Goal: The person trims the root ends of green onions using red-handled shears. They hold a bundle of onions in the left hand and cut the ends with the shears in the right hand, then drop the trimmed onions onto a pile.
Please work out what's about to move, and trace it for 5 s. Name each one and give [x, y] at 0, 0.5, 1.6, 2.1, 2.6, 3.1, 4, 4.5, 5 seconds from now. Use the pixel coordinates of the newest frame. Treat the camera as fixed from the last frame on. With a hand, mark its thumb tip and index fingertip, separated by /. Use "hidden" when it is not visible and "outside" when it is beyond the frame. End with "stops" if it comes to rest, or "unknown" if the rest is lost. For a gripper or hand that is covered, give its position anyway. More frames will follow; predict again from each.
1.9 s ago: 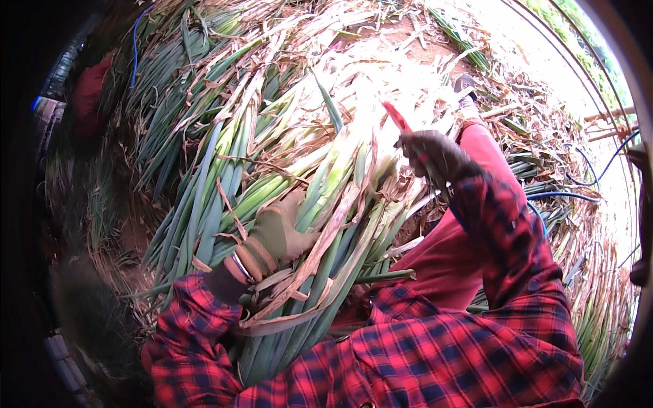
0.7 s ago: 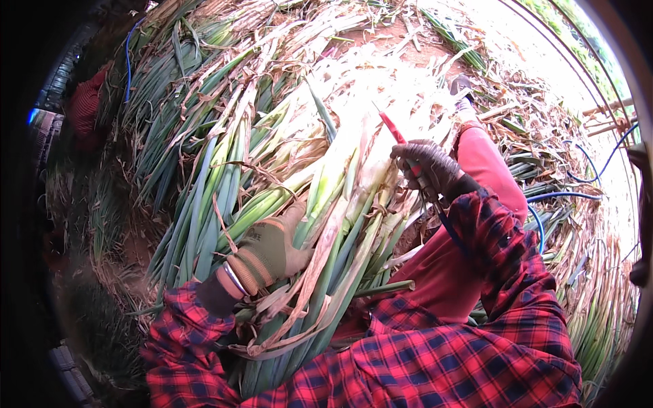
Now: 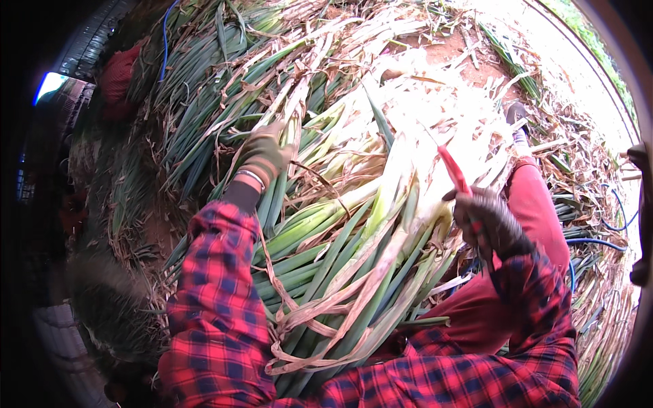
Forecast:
red-handled tool with metal tip: [456, 175] [464, 219] [423, 351] [437, 326] [480, 237] [486, 177] [428, 344] [439, 336] [485, 239]
bunch of green onions: [278, 138] [259, 152] [369, 297] [360, 290] [371, 288] [379, 290] [366, 314] [365, 313] [375, 297]
left hand: [293, 143]/[281, 122] [274, 153]/[252, 157] [375, 285]/[360, 287] [361, 288]/[346, 275] [364, 288]/[347, 285] [366, 286]/[355, 294] [368, 305]/[359, 287] [372, 300]/[360, 287] [367, 300]/[357, 290]
right hand: [462, 197]/[451, 204] [468, 257]/[453, 249] [423, 385]/[417, 355] [433, 359]/[430, 341] [471, 253]/[468, 259] [476, 180]/[476, 192] [425, 379]/[421, 353] [435, 373]/[428, 349] [474, 257]/[475, 260]

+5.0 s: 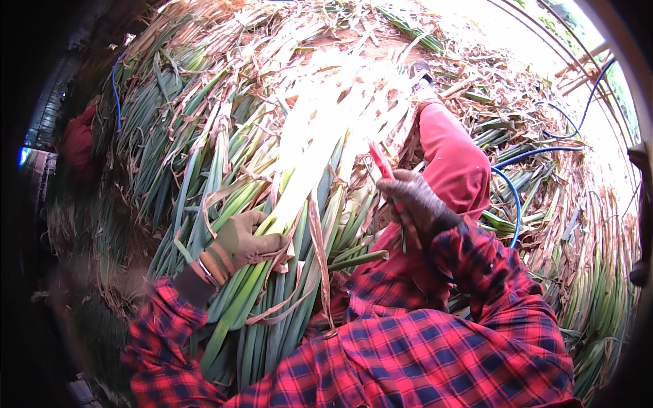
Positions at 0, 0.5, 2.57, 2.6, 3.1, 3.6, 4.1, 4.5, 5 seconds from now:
red-handled tool with metal tip: [383, 165] [370, 133] [352, 130] [352, 127] [352, 111] [345, 104] [346, 110] [345, 100] [341, 163]
bunch of green onions: [218, 163] [218, 163] [278, 204] [278, 204] [277, 203] [276, 203] [273, 204] stops
left hand: [284, 237]/[280, 236] [269, 209]/[268, 209] [270, 223]/[282, 216] [270, 223]/[281, 216] [269, 222]/[281, 217] [264, 221]/[281, 216] [260, 217]/[276, 220] [258, 215]/[276, 220] [257, 211]/[275, 219]
right hand: [377, 183]/[383, 188] [372, 149]/[373, 158] [351, 149]/[358, 159] [351, 143]/[358, 154] [351, 126]/[361, 137] [345, 114]/[353, 122] [349, 125]/[358, 131] [345, 110]/[358, 120] [351, 186]/[359, 190]

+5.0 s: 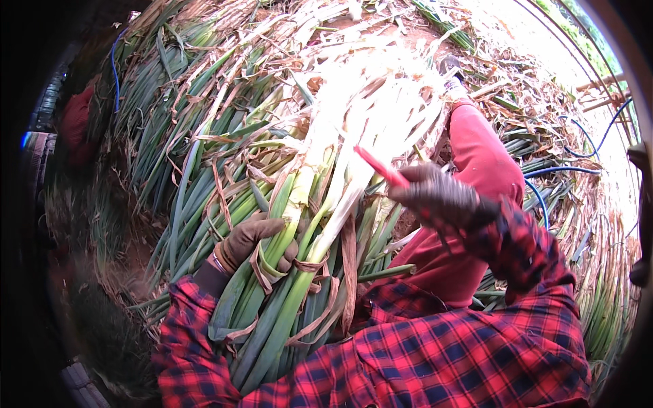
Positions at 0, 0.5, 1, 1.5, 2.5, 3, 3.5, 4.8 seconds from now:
red-handled tool with metal tip: [381, 168] [389, 225] [386, 207] [382, 119] [384, 112] [390, 131] [423, 164] [398, 189]
bunch of green onions: [294, 209] [297, 210] [299, 205] [299, 201] [296, 194] [296, 194] [296, 194] hidden
green onion: [198, 143] [198, 143] [198, 143] [198, 143] [182, 149] [234, 190] [262, 180] [314, 202]
left hand: [281, 216]/[299, 224] [283, 207]/[307, 220] [286, 208]/[306, 221] [297, 212]/[304, 229] [190, 163]/[194, 163] [242, 194]/[228, 187] [272, 179]/[281, 179] [330, 217]/[311, 194]
right hand: [392, 197]/[397, 199] [401, 262]/[405, 257] [395, 238]/[401, 239] [384, 137]/[390, 145] [388, 135]/[392, 144] [393, 156]/[395, 163] [421, 193]/[420, 197] [399, 217]/[400, 219]

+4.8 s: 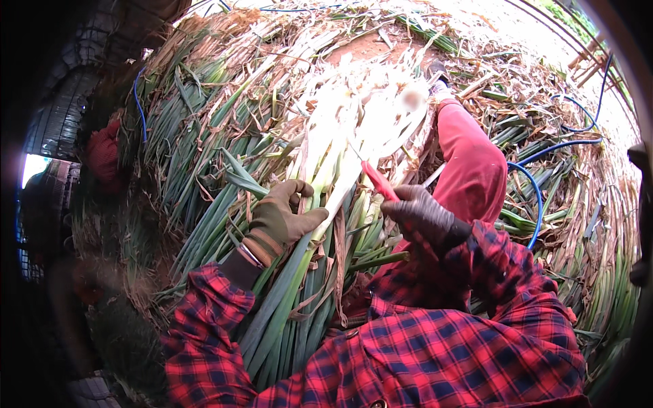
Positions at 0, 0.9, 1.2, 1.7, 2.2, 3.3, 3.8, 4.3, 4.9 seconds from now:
red-handled tool with metal tip: [380, 183] [366, 107] [366, 105] [352, 128] [345, 144] [336, 149] [348, 152] [340, 151] [331, 151]
bunch of green onions: hidden hidden hidden [213, 128] [213, 128] [225, 136] [230, 146] [228, 149] [219, 162]
left hand: [324, 213]/[309, 196] [325, 217]/[310, 199] [325, 215]/[311, 199] [248, 147]/[247, 144] [211, 173]/[188, 161] [230, 137]/[221, 136] [213, 159]/[210, 157] [232, 156]/[220, 155] [224, 177]/[207, 170]
right hand: [382, 205]/[387, 210] [364, 116]/[373, 124] [366, 115]/[376, 123] [362, 143]/[365, 151] [344, 159]/[351, 168] [337, 154]/[339, 170] [342, 162]/[350, 175] [335, 159]/[343, 173] [342, 167]/[340, 171]

